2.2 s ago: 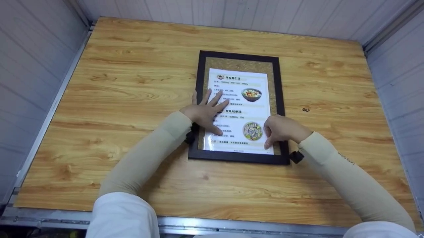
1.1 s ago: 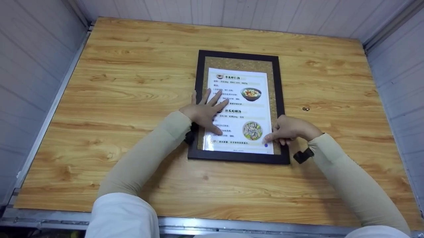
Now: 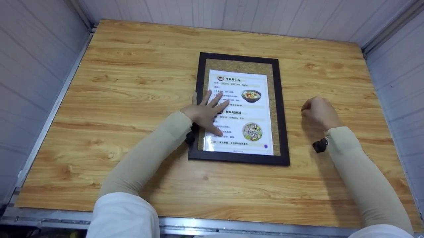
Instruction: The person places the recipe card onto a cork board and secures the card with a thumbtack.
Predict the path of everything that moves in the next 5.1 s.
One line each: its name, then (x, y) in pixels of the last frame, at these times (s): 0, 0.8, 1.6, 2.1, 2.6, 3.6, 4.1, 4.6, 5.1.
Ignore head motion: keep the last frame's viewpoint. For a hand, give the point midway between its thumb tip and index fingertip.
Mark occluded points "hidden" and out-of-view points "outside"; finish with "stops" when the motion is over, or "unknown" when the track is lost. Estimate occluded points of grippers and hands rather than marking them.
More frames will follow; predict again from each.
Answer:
black thumbtack: hidden (302, 107) (291, 102) (280, 107) (259, 113) (223, 133) (212, 141) stops
right hand: (301, 111) (300, 107) (290, 102) (278, 107) (258, 114) (221, 132) (210, 139) stops

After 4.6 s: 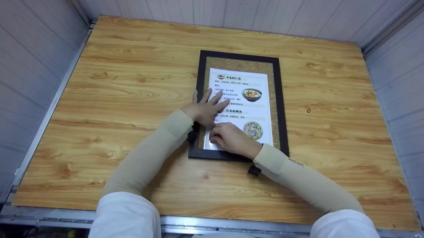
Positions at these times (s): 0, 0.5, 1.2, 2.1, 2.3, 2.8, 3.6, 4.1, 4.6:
right hand: (209, 139) (208, 140) (209, 140) (208, 144) (209, 144) (210, 144) (210, 145) (212, 148) (241, 114)

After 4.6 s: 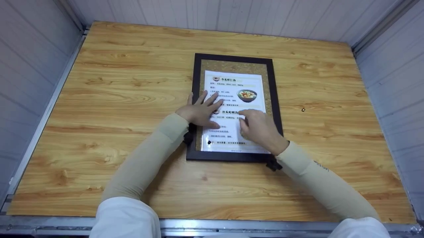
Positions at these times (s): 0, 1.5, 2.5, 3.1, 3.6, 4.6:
small metallic thumbtack: (303, 110) hidden (287, 100) (284, 99) (282, 100) (274, 99)
right hand: (237, 115) (299, 109) (286, 100) (282, 99) (280, 101) (271, 98)

